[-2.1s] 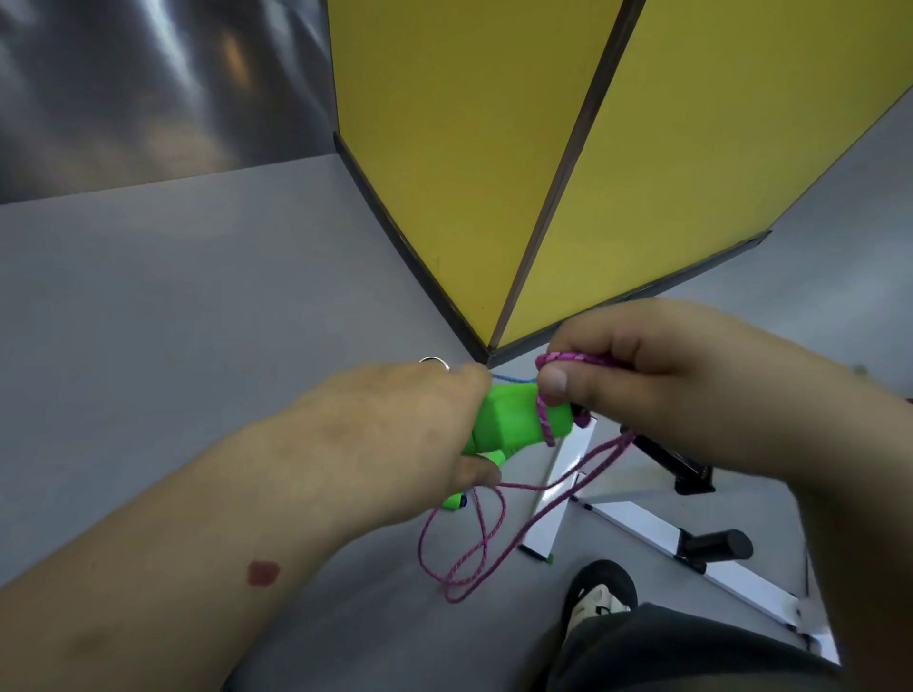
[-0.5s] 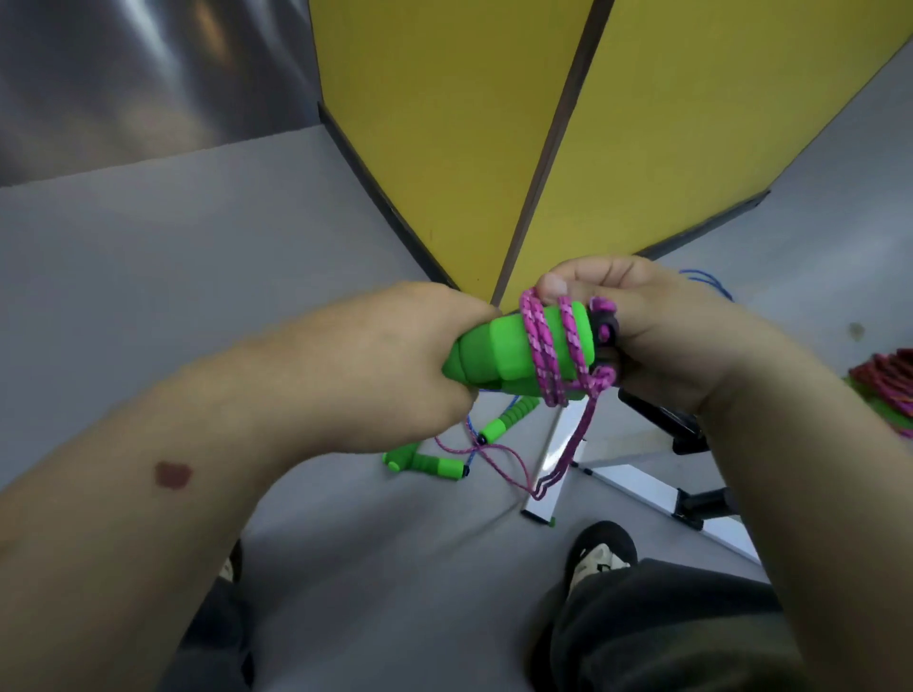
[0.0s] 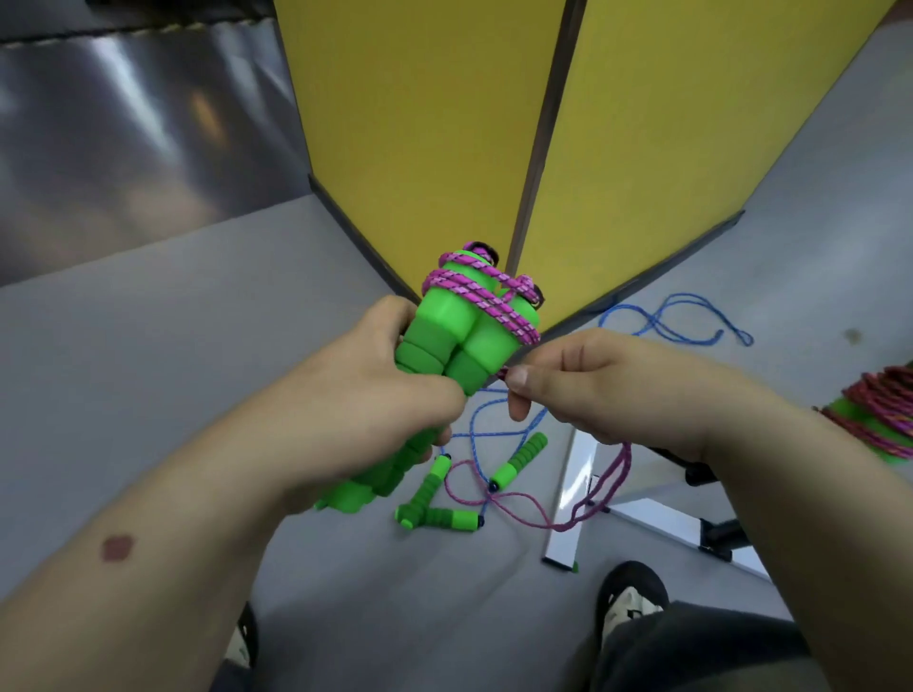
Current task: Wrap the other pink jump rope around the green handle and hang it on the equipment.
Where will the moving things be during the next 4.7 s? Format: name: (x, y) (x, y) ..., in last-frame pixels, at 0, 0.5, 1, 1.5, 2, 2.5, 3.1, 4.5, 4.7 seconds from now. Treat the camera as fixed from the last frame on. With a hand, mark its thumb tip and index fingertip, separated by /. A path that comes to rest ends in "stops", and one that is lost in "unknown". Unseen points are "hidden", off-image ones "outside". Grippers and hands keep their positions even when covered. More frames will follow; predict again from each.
pink jump rope with green handles: (454, 335) (472, 373) (535, 464) (566, 412) (461, 313) (522, 398) (443, 277) (436, 301) (449, 360)
left hand: (453, 404)/(454, 341) (463, 407)/(481, 381) (468, 530)/(544, 477) (485, 455)/(512, 375) (430, 344)/(418, 295) (467, 408)/(484, 343) (412, 298)/(381, 254) (409, 307)/(381, 267) (446, 351)/(419, 296)
right hand: (504, 368)/(512, 414) (555, 336)/(533, 377) (536, 371)/(543, 379) (559, 317)/(570, 348) (515, 360)/(509, 402) (559, 336)/(556, 341) (487, 338)/(469, 369) (466, 368)/(470, 390) (514, 324)/(502, 347)

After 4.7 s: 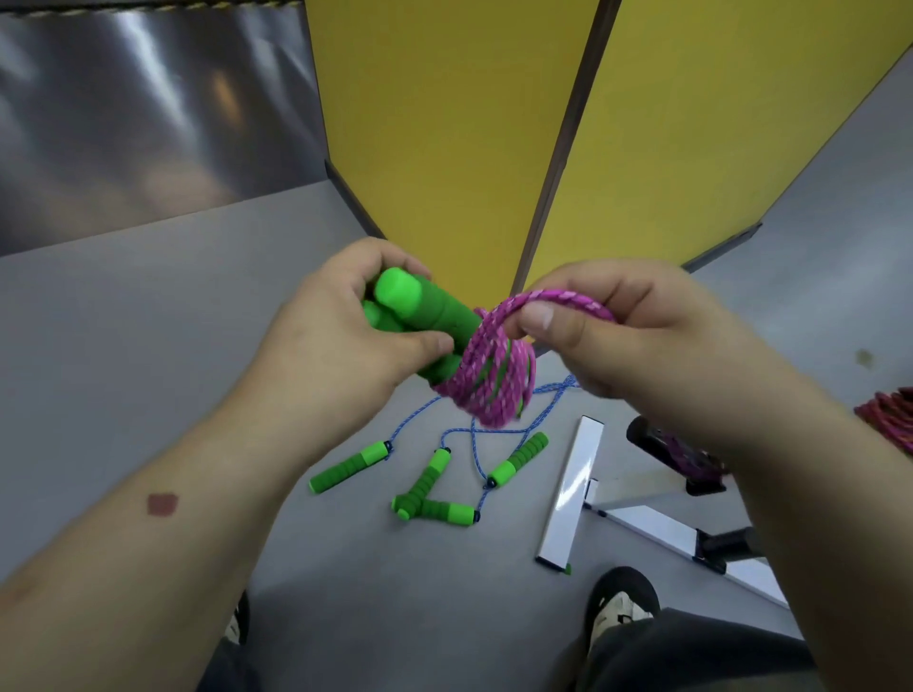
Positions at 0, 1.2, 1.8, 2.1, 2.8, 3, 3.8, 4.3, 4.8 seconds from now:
pink jump rope with green handles: (464, 350) (468, 318) (474, 397) (445, 436) (469, 433) (487, 427) (777, 398) outside outside
left hand: (460, 341)/(437, 283) (471, 309)/(456, 256) (484, 325)/(508, 280) (476, 365)/(489, 320) (508, 307)/(451, 307) (508, 278)/(482, 287) (686, 288)/(736, 262) outside outside
right hand: (532, 316)/(518, 340) (485, 347)/(471, 361) (545, 339)/(489, 292) (523, 321)/(511, 302) (535, 352)/(496, 332) (554, 356)/(509, 318) (773, 333)/(733, 303) outside outside

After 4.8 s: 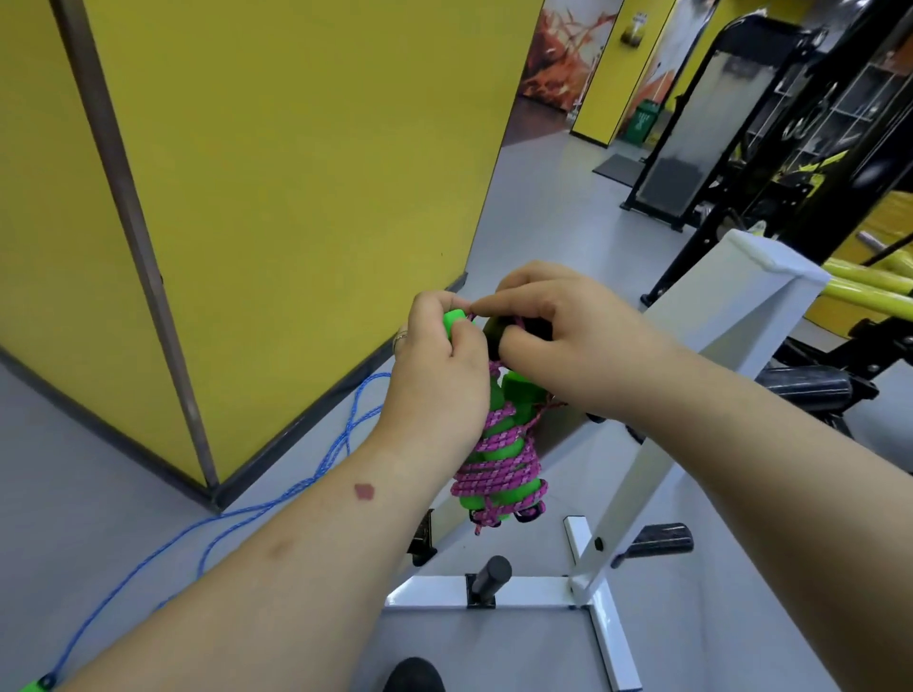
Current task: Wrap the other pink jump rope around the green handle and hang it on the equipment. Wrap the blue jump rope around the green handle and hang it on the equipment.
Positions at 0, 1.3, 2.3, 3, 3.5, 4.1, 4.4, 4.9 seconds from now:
pink jump rope with green handles: (496, 442) (510, 439) (535, 435) (518, 422) stops
left hand: (454, 320)/(476, 309) (521, 380)/(514, 324) (492, 376)/(520, 321) (448, 382)/(485, 298) (345, 417)/(388, 307) outside outside outside/(1, 688)
right hand: (511, 327)/(462, 309) (523, 368)/(514, 324) (545, 378)/(530, 336) (586, 398)/(560, 303) (564, 416)/(519, 323) (125, 601)/(91, 479) (142, 682)/(136, 577) outside/(111, 679)

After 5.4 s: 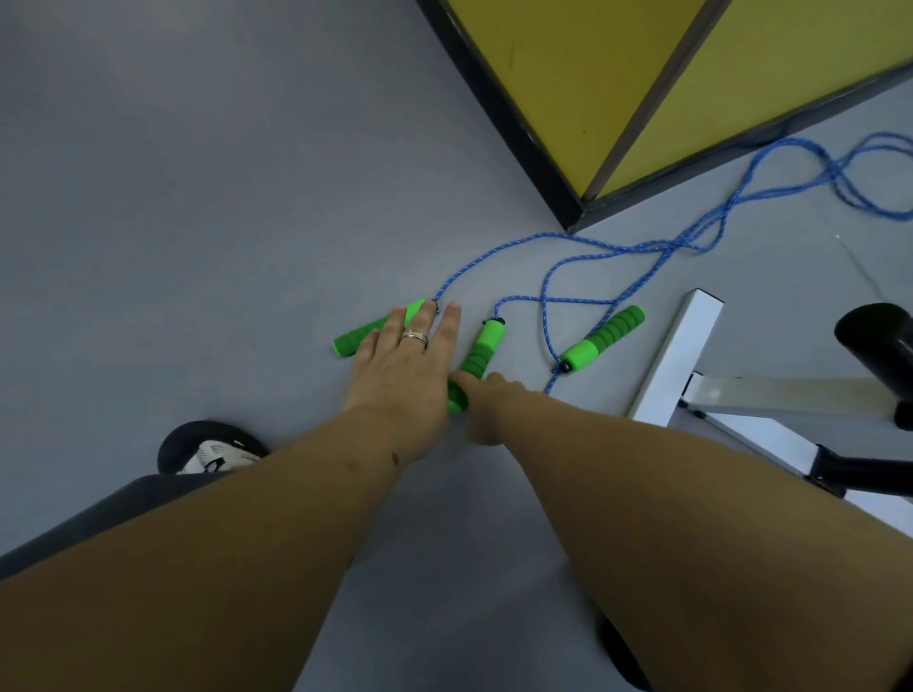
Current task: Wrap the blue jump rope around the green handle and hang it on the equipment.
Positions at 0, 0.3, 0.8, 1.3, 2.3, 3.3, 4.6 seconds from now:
blue jump rope with green handles: (478, 360) (463, 397) (485, 281) (569, 178) (599, 151) (455, 65) (647, 176)
left hand: (429, 377)/(446, 291) (428, 393)/(439, 307) (467, 329)/(444, 226) unknown
right hand: (469, 425)/(450, 379) (471, 468)/(463, 434) (479, 382)/(493, 357) unknown

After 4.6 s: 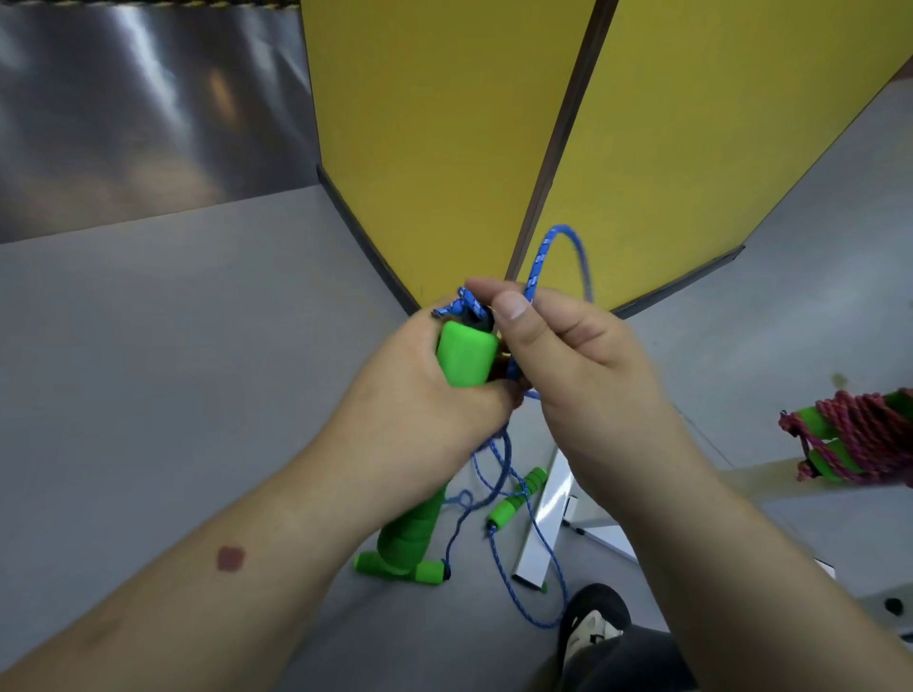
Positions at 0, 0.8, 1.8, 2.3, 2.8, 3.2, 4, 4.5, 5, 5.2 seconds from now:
blue jump rope with green handles: (464, 378) (453, 371) (388, 374) (460, 393) (403, 396) (372, 375) (358, 363) (424, 384) (438, 341) (389, 361)
left hand: (519, 382)/(512, 354) (509, 378)/(513, 314) (422, 270)/(379, 212) (518, 361)/(482, 271) (455, 305)/(413, 231) (396, 264)/(346, 204) (379, 237)/(328, 195) (495, 314)/(446, 220) (494, 323)/(480, 282) (445, 285)/(417, 257)
right hand: (508, 299)/(471, 293) (512, 303)/(482, 294) (439, 384)/(430, 391) (523, 308)/(504, 297) (474, 352)/(449, 342) (574, 315)/(547, 322) (464, 371)/(465, 398) (479, 341)/(443, 320) (526, 320)/(530, 276) (541, 302)/(541, 310)

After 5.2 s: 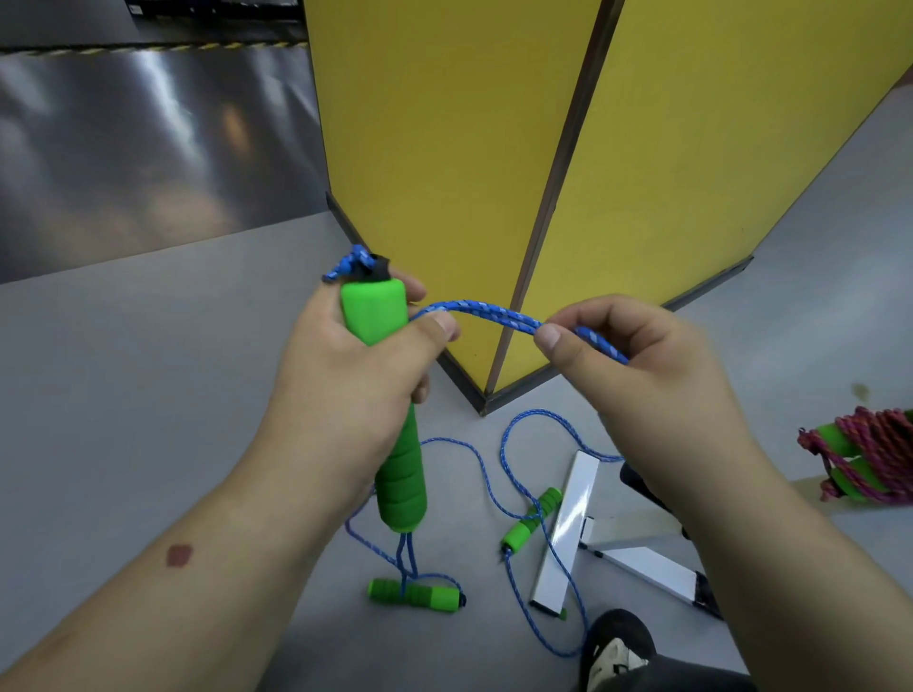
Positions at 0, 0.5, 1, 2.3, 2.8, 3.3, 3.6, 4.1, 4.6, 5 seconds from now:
blue jump rope with green handles: (399, 392) (437, 408) (449, 408) (419, 394) (486, 380) (442, 404) (432, 390) (438, 408) (473, 388) (442, 405)
left hand: (453, 318)/(425, 291) (476, 324)/(466, 316) (478, 349)/(459, 302) (418, 303)/(405, 294) (517, 409)/(525, 352) (467, 322)/(442, 308) (453, 326)/(436, 316) (478, 333)/(444, 314) (536, 392)/(508, 345) (479, 322)/(451, 300)
right hand: (548, 330)/(548, 337) (479, 399)/(461, 376) (521, 336)/(499, 341) (470, 400)/(476, 430) (537, 321)/(520, 335) (464, 411)/(469, 411) (482, 378)/(471, 378) (484, 375)/(465, 404) (523, 338)/(506, 340) (482, 382)/(470, 417)

